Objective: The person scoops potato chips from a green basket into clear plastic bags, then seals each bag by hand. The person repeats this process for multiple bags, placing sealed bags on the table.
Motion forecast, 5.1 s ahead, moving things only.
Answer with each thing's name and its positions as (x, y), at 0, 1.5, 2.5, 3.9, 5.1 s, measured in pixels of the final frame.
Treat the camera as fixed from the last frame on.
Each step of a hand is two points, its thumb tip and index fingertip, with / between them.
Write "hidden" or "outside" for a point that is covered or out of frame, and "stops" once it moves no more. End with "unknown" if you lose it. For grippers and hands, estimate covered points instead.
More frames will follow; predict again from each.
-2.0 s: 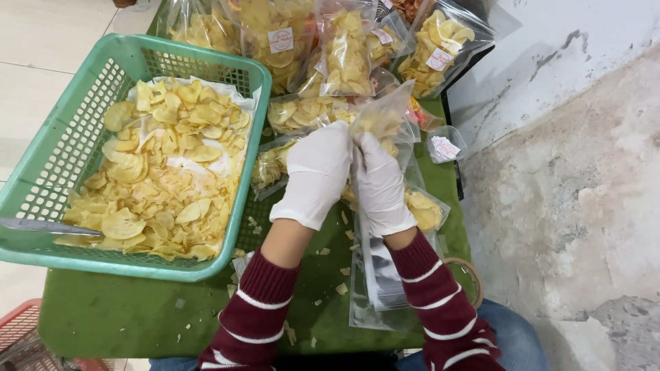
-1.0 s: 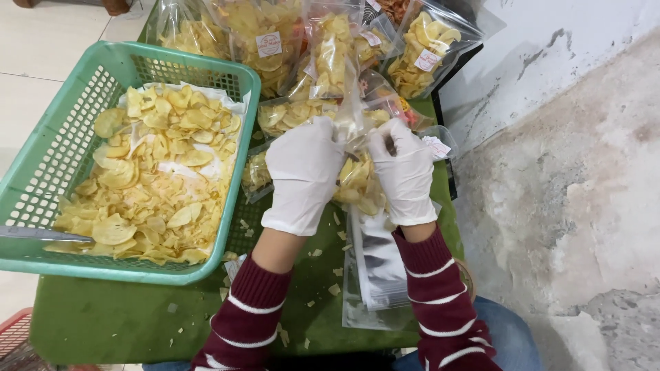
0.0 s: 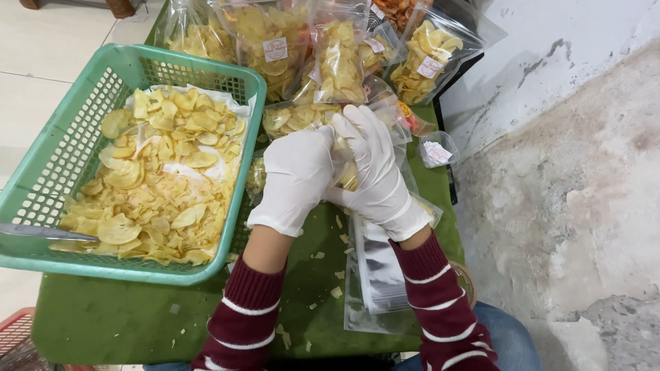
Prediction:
clear plastic zip bag: (342, 157) (342, 164) (372, 145) (366, 142) (354, 156)
left hand: (338, 149)/(330, 151) (328, 148)/(318, 145) (384, 200)/(359, 83) (359, 174)/(353, 90) (353, 205)/(357, 97)
right hand: (310, 199)/(336, 120) (320, 172)/(339, 114) (372, 138)/(400, 95) (365, 145)/(348, 154) (342, 179)/(359, 116)

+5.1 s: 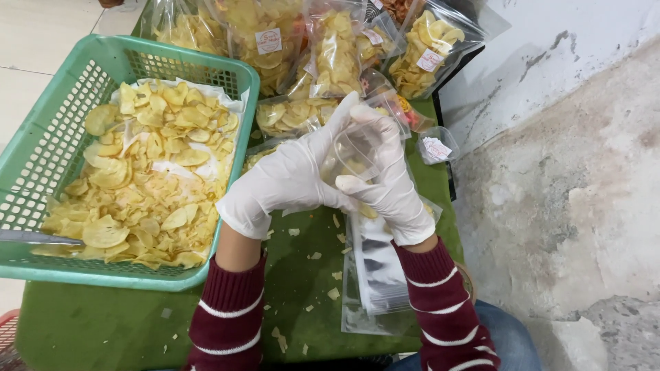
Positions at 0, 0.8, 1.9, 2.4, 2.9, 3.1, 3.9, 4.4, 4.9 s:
clear plastic zip bag: (353, 157) (342, 160) (331, 163) (332, 164) (328, 162) (328, 163) (322, 166) (319, 166) (324, 168)
handful of potato chips: hidden hidden hidden hidden hidden hidden (180, 100) (305, 84) (339, 117)
left hand: (352, 208)/(355, 93) (328, 183)/(337, 107) (267, 140)/(255, 64) (218, 202)/(218, 140) (196, 207)/(200, 148) (197, 202)/(197, 181) (184, 106)/(187, 99) (311, 86)/(289, 91) (337, 117)/(338, 84)
right hand: (340, 182)/(358, 113) (327, 176)/(349, 112) (312, 176)/(345, 107) (316, 171)/(352, 99) (318, 168)/(353, 97) (315, 171)/(347, 97) (312, 177)/(337, 111) (309, 175)/(332, 112) (307, 171)/(339, 116)

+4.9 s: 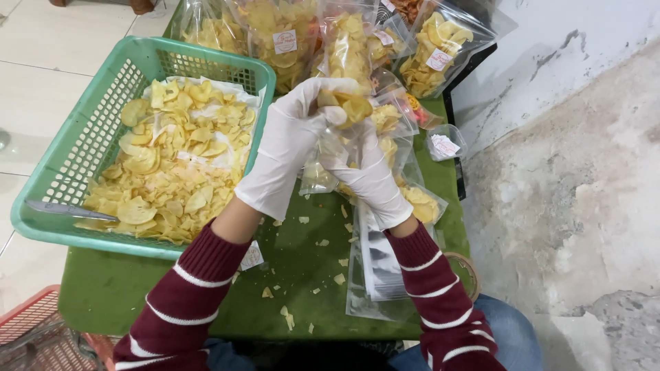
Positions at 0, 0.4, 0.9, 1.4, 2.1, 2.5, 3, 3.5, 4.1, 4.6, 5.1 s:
clear plastic zip bag: (333, 155) (331, 158) (330, 159) (324, 163) (327, 160) (326, 160) (325, 162) (321, 170) (379, 138) (353, 138) (353, 138)
handful of potato chips: (346, 106) (348, 121) (344, 127) (338, 142) (333, 151) (333, 154) (326, 162) (319, 174) (369, 144) (343, 137) (342, 139)
left hand: (345, 106)/(346, 76) (345, 122)/(353, 108) (327, 125)/(317, 115) (331, 129)/(325, 123) (317, 149)/(348, 109) (311, 129)/(321, 133) (337, 139)/(325, 132) (280, 128)/(274, 67) (335, 123)/(332, 110) (299, 114)/(309, 113) (294, 107)/(306, 102)
right hand: (317, 156)/(347, 107) (314, 154)/(331, 113) (308, 165)/(330, 103) (304, 169)/(319, 124) (332, 142)/(340, 107) (312, 163)/(335, 107) (304, 180)/(325, 112) (327, 168)/(345, 100) (398, 143)/(465, 80) (402, 112)/(415, 107) (393, 119)/(419, 87)

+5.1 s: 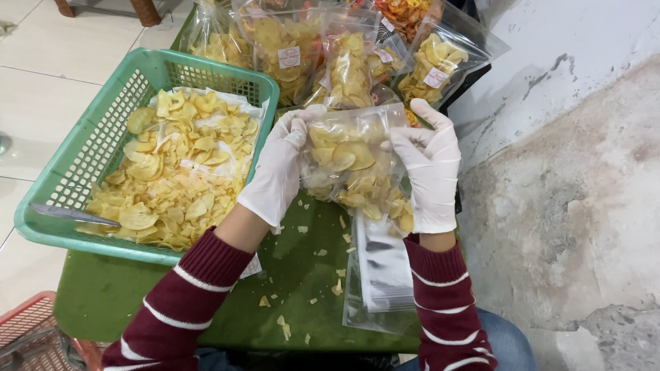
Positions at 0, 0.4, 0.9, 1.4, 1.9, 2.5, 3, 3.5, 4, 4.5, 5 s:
clear plastic zip bag: (353, 150) (362, 145) (352, 150) (348, 147) (343, 146) (359, 157) (367, 162) (357, 161) (351, 163) (339, 171) (323, 180)
handful of potato chips: (342, 150) (357, 149) (348, 153) (344, 148) (358, 151) hidden hidden (353, 158) (345, 167) (323, 184) (312, 195)
left hand: (296, 119)/(308, 114) (292, 110)/(315, 116) (291, 127)/(293, 135) (293, 110)/(292, 105) (355, 187)/(353, 111) (367, 185)/(366, 130) (359, 161)/(363, 129) (368, 172)/(352, 110) (359, 138)/(350, 113) (285, 157)/(272, 75) (200, 144)/(189, 98)
right hand: (392, 133)/(417, 103) (406, 130)/(429, 96) (387, 143)/(425, 91) (389, 138)/(425, 84) (359, 160)/(392, 106) (349, 173)/(377, 109) (354, 165)/(362, 115) (342, 201)/(382, 98) (331, 201)/(373, 98) (326, 173)/(354, 119) (304, 188)/(331, 127)

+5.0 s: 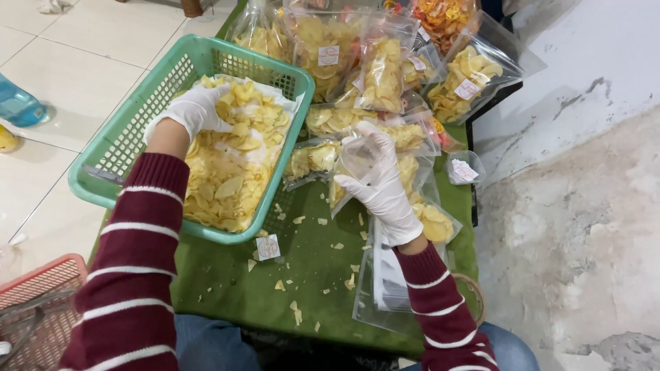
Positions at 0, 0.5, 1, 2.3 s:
handful of potato chips: hidden (219, 97) (271, 87) (366, 132)
left hand: (234, 131)/(228, 86) (215, 115)/(220, 103) (281, 91)/(289, 85) (370, 151)/(380, 138)
right hand: (335, 179)/(366, 124) (332, 172)/(362, 121) (336, 174)/(356, 126) (330, 175)/(368, 109)

